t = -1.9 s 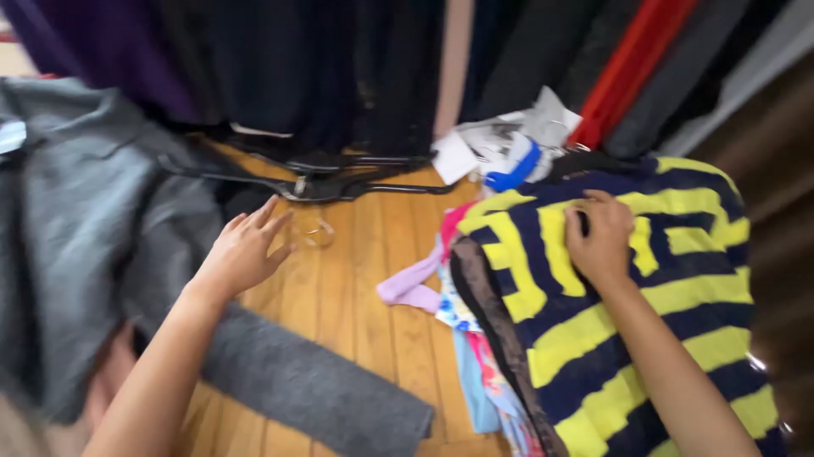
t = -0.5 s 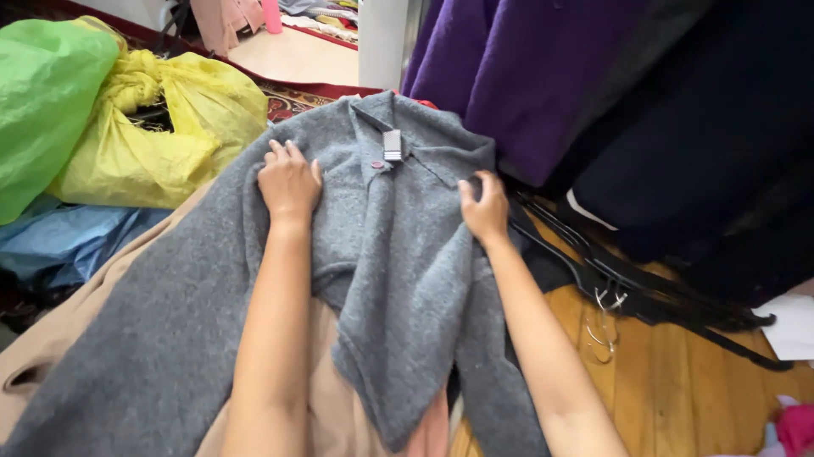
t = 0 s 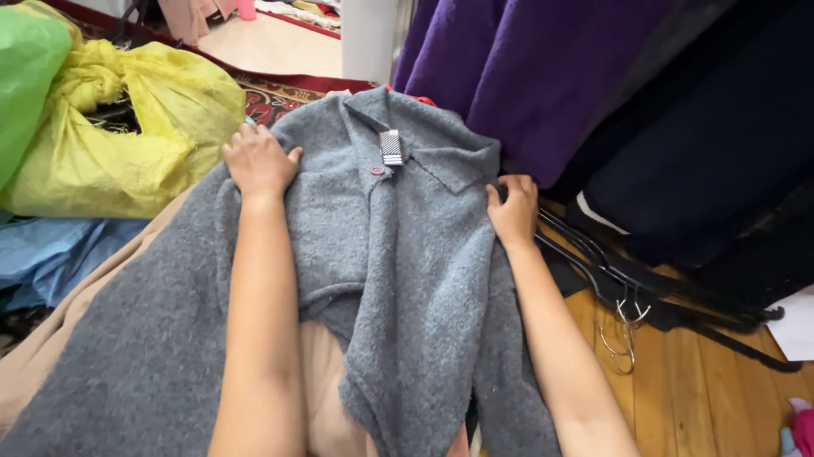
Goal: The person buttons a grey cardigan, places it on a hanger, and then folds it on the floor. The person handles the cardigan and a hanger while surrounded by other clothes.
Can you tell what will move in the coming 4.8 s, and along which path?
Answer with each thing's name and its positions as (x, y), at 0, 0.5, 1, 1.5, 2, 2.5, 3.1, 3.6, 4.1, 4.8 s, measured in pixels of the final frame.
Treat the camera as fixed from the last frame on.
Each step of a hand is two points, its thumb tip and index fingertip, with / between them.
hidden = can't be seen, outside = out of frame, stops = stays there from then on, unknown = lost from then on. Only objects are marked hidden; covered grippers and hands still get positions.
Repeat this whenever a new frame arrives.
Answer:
grey buttoned cardigan: (382, 260) (385, 253) (388, 257) (389, 253) (400, 272) outside outside outside outside outside
left hand: (301, 154)/(260, 132) (276, 120)/(260, 115) (282, 125)/(264, 121) (295, 124)/(276, 128) (185, 108)/(165, 129) (463, 414)/(399, 333) (460, 330)/(451, 304) (581, 417)/(565, 385) (577, 445)/(579, 403) outside
right hand: (489, 187)/(502, 182) (491, 197)/(499, 183) (511, 201)/(504, 192) (485, 172)/(501, 172) (570, 197)/(573, 205) outside outside outside outside outside

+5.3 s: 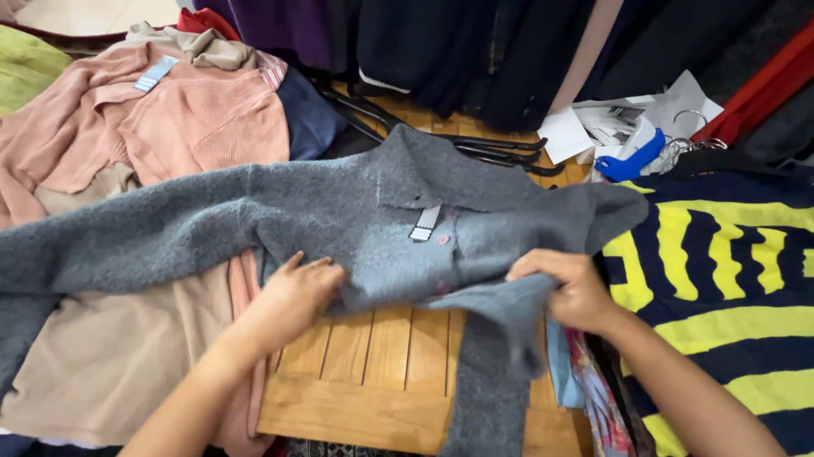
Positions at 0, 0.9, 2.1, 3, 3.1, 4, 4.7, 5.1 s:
grey buttoned cardigan: (420, 248) (416, 255) (429, 288) (430, 297) (430, 297) (429, 294) (427, 299) (427, 304)
left hand: (328, 291)/(344, 276) (331, 304)/(362, 258) (421, 235)/(438, 214) (434, 237)/(435, 226) (434, 238)/(436, 227) (433, 230)/(432, 223) (426, 278)/(434, 256) (440, 294)/(442, 279)
right hand: (529, 289)/(510, 285) (557, 248)/(551, 238) (450, 240)/(448, 229) (445, 245)/(444, 238) (441, 242)/(443, 236) (438, 233)/(442, 225) (447, 249)/(444, 243) (452, 254)/(448, 249)

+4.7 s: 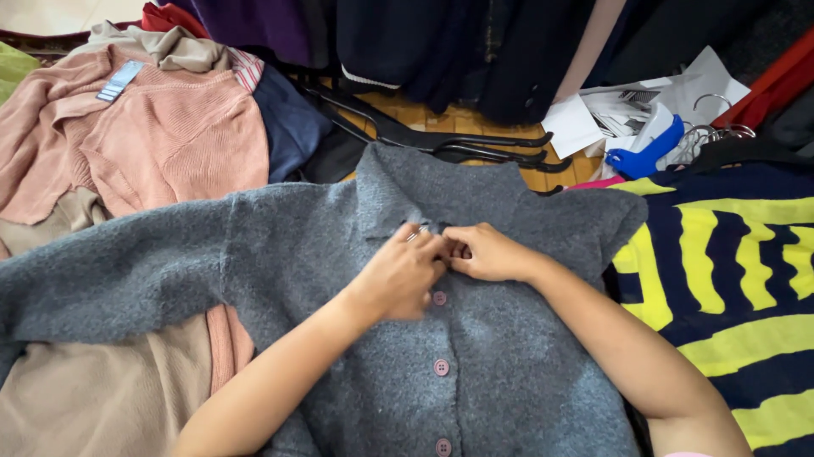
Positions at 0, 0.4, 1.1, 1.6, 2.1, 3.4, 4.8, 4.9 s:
left hand: (428, 297)/(435, 273) (444, 315)/(445, 298) (432, 291)/(433, 275) (430, 288)/(432, 278) (431, 296)/(435, 281) (437, 294)/(438, 275) (401, 214)/(402, 210) (381, 207)/(382, 203)
right hand: (450, 262)/(446, 256) (455, 269)/(451, 264) (446, 290)/(449, 290) (444, 296)/(445, 295) (448, 287)/(441, 294) (444, 286)/(438, 285) (474, 280)/(474, 288) (473, 284)/(479, 295)

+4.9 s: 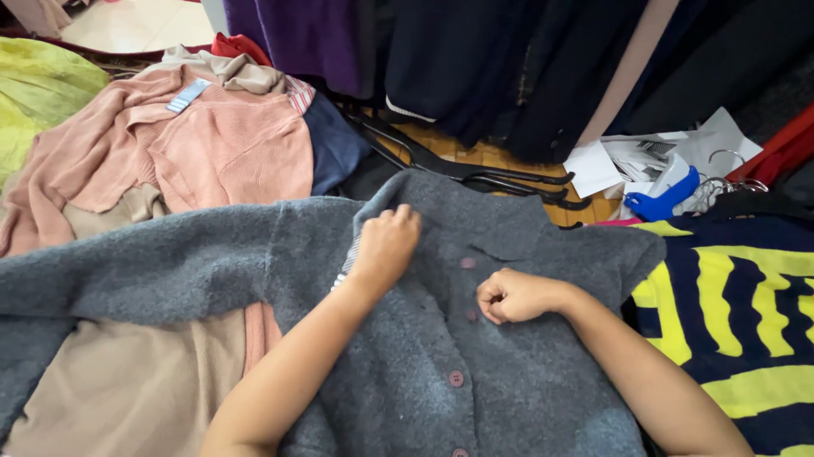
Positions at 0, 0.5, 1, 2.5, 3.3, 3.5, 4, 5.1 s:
grey buttoned cardigan: (443, 328) (445, 325) (443, 320) stops
black plastic hanger with metal hook: (440, 164) (440, 164) (440, 164) (519, 134) (582, 148) (582, 176) (521, 214) (541, 200)
left hand: (409, 229)/(410, 226) (386, 213)/(394, 204) (377, 221)/(384, 215) (393, 219)/(396, 216) (388, 209)/(388, 183) (371, 211)/(376, 181) (393, 229)/(381, 198) (404, 183)/(423, 163)
right hand: (491, 310)/(497, 321) (481, 268)/(454, 231) (513, 189)/(510, 185) (592, 115)/(570, 117) (693, 143)/(673, 118) (614, 215)/(603, 209) (555, 224)/(559, 225) (562, 221)/(586, 237)

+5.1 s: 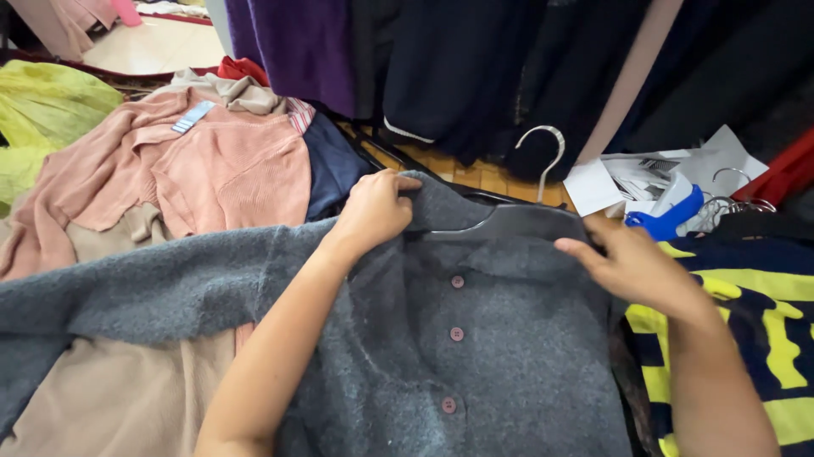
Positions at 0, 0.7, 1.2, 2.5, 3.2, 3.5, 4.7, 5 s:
black plastic hanger with metal hook: (534, 223) (492, 215) (478, 218) (442, 171) (409, 153) (426, 193) (438, 198) (437, 192)
left hand: (400, 203)/(419, 183) (409, 188)/(413, 162) (403, 227)/(389, 216) (373, 209)/(368, 199) (343, 200)/(328, 208) (359, 213)/(336, 224) (372, 216)/(349, 209) (370, 216)/(348, 209)
right hand: (558, 244)/(584, 261) (507, 239)/(518, 236) (497, 240)/(509, 232) (485, 272)/(458, 241) (642, 256)/(604, 244) (691, 245)/(656, 236) (542, 212)/(543, 238) (547, 197)/(547, 204)

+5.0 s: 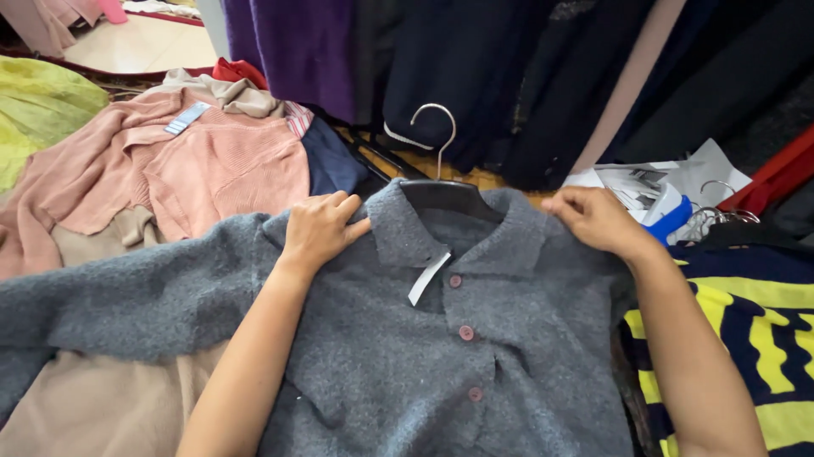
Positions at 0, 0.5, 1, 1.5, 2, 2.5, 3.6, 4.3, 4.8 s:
left hand: (373, 220)/(351, 213) (376, 218)/(355, 210) (366, 200)/(361, 187) (337, 223)/(326, 199) (396, 258)/(400, 253) (434, 262)/(438, 239) (441, 270)/(446, 262) (439, 434)/(448, 382) (390, 410)/(413, 373)
right hand: (548, 203)/(548, 210) (539, 225)/(537, 219) (523, 225)/(519, 202) (533, 236)/(540, 228) (483, 263)/(478, 254) (462, 244)/(466, 231) (471, 264)/(467, 266) (481, 408)/(475, 374) (509, 406)/(484, 377)

